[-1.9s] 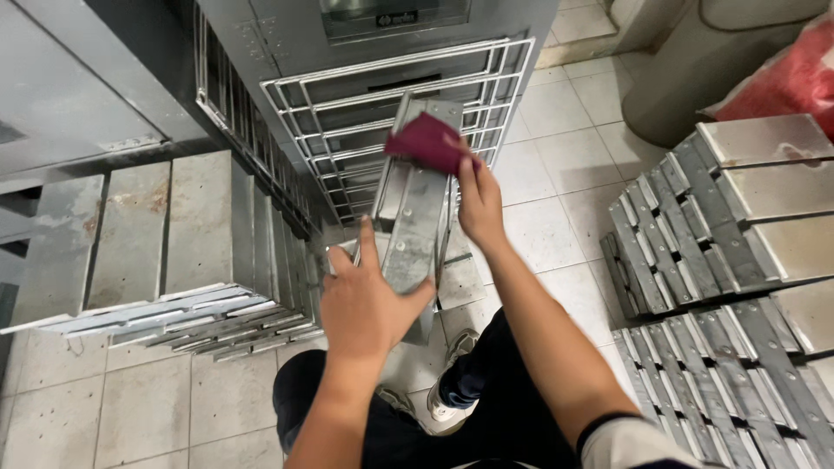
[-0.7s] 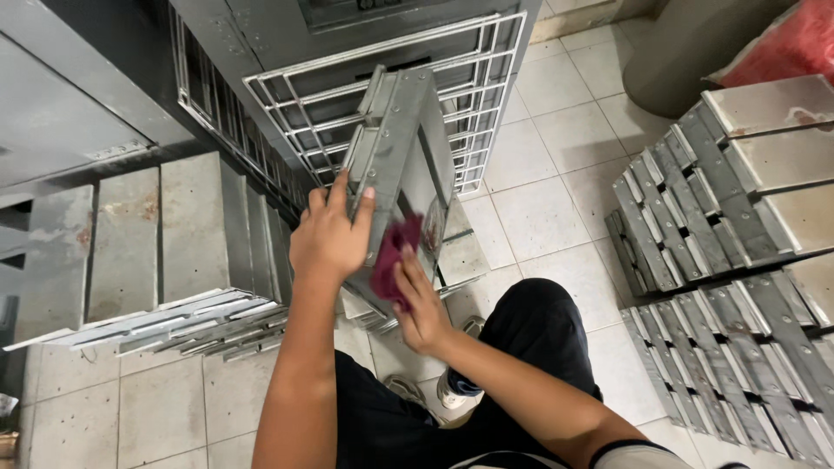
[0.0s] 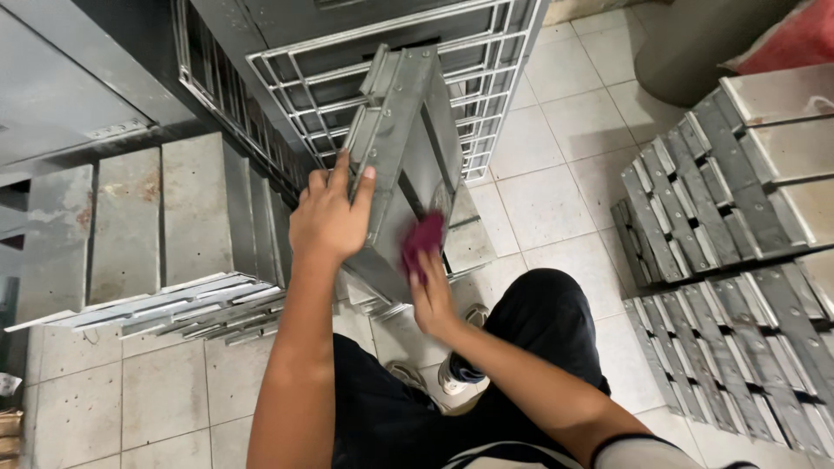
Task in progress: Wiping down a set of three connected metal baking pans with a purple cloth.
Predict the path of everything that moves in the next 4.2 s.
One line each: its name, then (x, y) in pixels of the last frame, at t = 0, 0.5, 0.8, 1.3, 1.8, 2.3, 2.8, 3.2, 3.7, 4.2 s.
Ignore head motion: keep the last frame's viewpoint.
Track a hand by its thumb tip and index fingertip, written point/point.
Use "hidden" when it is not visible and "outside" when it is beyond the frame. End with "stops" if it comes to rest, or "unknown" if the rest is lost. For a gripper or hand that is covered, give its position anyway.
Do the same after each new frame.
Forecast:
purple cloth: (421, 244) (424, 257) (401, 247) (405, 243) (428, 166) (451, 187) (441, 182) (414, 165) (476, 186) (451, 144)
set of three connected metal baking pans: (404, 169) (407, 171) (404, 169) (403, 171) (392, 180) (399, 179) (399, 180) (403, 180) (399, 187) (398, 188)
left hand: (372, 169)/(346, 156) (374, 168)/(347, 155) (369, 168)/(344, 155) (363, 168)/(339, 156) (355, 180)/(330, 162) (363, 179)/(336, 162) (367, 178)/(336, 159) (374, 180)/(337, 160) (385, 205)/(332, 169) (388, 213)/(334, 169)
right hand: (414, 281)/(420, 254) (419, 299)/(422, 271) (399, 295)/(398, 263) (398, 289)/(400, 253) (439, 167)/(438, 143) (444, 191)/(448, 187) (438, 205)/(440, 188) (411, 206)/(407, 171) (486, 172)/(479, 177) (445, 158)/(447, 137)

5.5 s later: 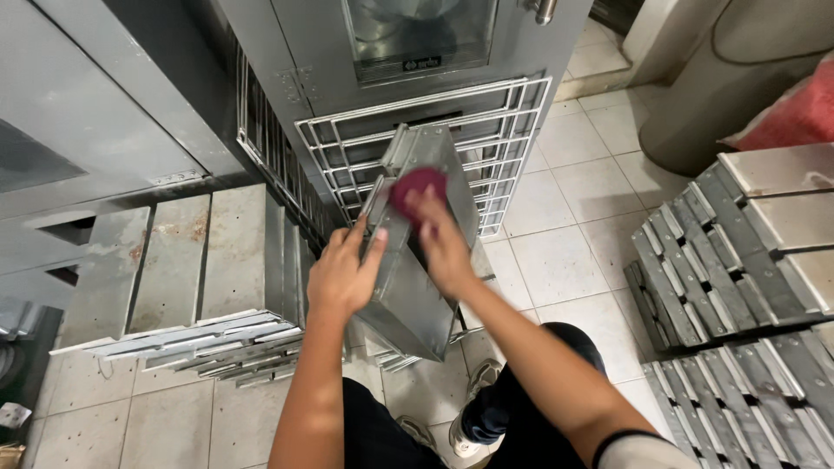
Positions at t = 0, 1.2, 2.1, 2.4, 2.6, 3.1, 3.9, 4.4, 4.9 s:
purple cloth: (417, 191) (436, 131) (412, 209) (419, 239) (448, 197) (449, 250) (454, 251) (441, 208) (441, 196)
left hand: (383, 233)/(362, 219) (377, 229)/(360, 202) (380, 229)/(360, 198) (380, 229)/(363, 200) (378, 227)/(360, 199) (382, 222)/(367, 199) stops
right hand: (425, 224)/(410, 197) (443, 148)/(433, 136) (424, 237)/(413, 222) (421, 279)/(416, 241) (448, 214)/(451, 191) (455, 248)/(454, 231) (465, 238)/(464, 237) (438, 242)/(441, 217) (441, 203)/(442, 181)

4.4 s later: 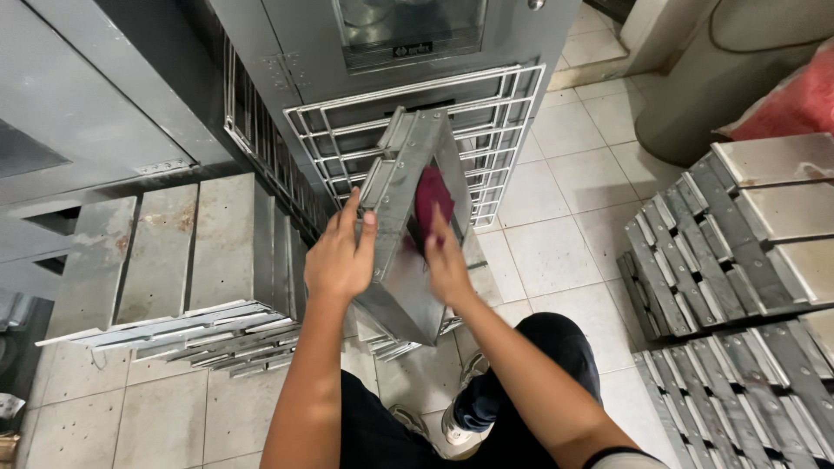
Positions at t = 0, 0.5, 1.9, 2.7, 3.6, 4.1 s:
purple cloth: (433, 198) (433, 186) (482, 217) (484, 179) (468, 256) (514, 204)
left hand: (371, 213)/(357, 191) (376, 212)/(359, 189) (380, 213)/(360, 191) (411, 228)/(372, 193) (415, 276)/(368, 203) (391, 349)/(344, 269)
right hand: (429, 233)/(433, 207) (433, 193)/(434, 171) (487, 237)/(490, 212) (477, 174)/(473, 176) (477, 238)/(468, 248) (524, 196)/(509, 193)

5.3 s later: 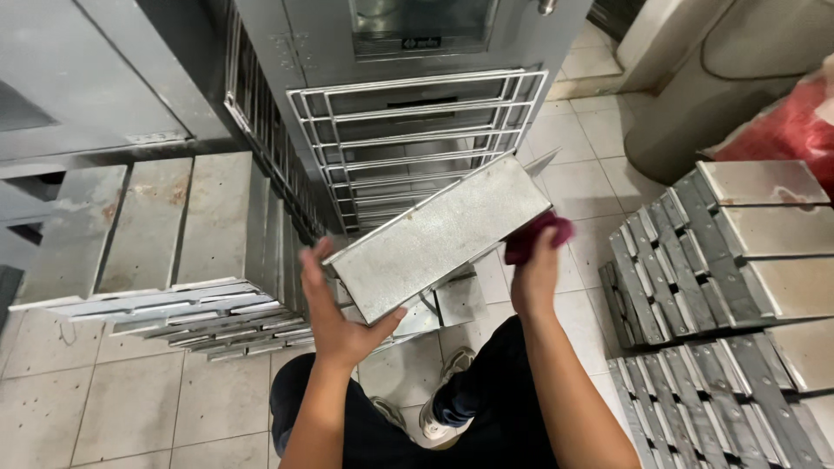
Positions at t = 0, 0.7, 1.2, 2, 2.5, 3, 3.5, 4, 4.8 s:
purple cloth: (534, 237) (427, 193) (466, 153) (472, 138) (353, 198) (457, 144) (483, 133) (371, 221) (460, 162)
set of three connected metal baking pans: (437, 245) (429, 235) (421, 228) (421, 224) (434, 212) (424, 218) (426, 215) (429, 213) (414, 223)
left hand: (405, 304)/(300, 248) (401, 294)/(291, 230) (395, 270)/(279, 216) (389, 261)/(279, 210) (384, 253)/(287, 206) (394, 255)/(289, 202) (394, 254)/(289, 202) (396, 266)/(289, 216) (385, 263)/(283, 211)
right hand: (552, 228)/(523, 236) (412, 236)/(410, 208) (458, 197)/(460, 166) (451, 170)/(462, 142) (357, 247)/(353, 216) (437, 183)/(442, 156) (465, 166)/(478, 136) (391, 277)/(388, 250) (470, 199)/(463, 179)

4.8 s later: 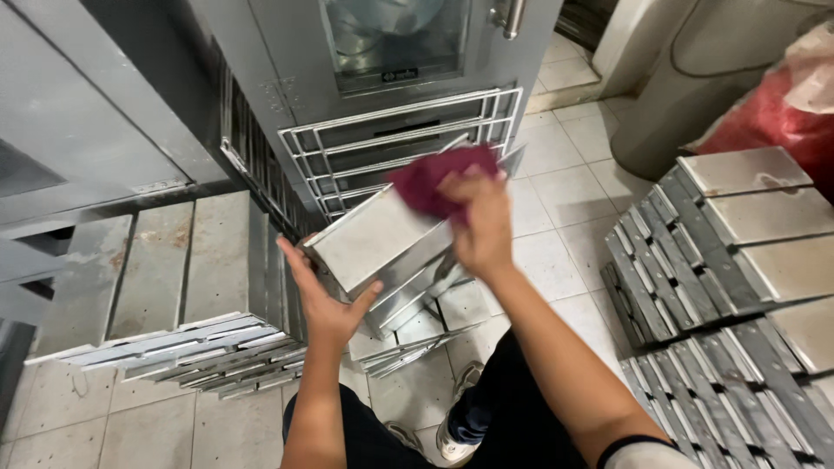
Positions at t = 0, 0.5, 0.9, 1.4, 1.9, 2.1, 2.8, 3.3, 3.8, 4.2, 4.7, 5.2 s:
purple cloth: (440, 180) (581, 189) (528, 148) (539, 190) (551, 236) (586, 264) (655, 336) (662, 359) (640, 377) (674, 369) outside outside
set of three connected metal baking pans: (404, 241) (412, 234) (412, 235) (416, 236) (423, 242) (422, 252) (565, 251) (772, 152) (813, 168) (821, 188) outside outside
left hand: (380, 282)/(278, 242) (381, 284)/(284, 241) (381, 287)/(284, 240) (385, 282)/(292, 235) (396, 310)/(312, 246) (390, 316)/(327, 260) (541, 329)/(568, 245) (679, 220)/(804, 193) (749, 235)/outside (751, 263)/(832, 231) (771, 182)/(690, 180) (763, 192)/(724, 185)
right hand: (453, 213)/(445, 195) (598, 177)/(591, 191) (540, 138)/(527, 153) (487, 188)/(476, 195) (586, 223)/(572, 228) (622, 255)/(606, 256) (689, 336)/(671, 331) (682, 346)/(656, 351) (662, 378)/(642, 391) (703, 358)/(667, 361) outside outside

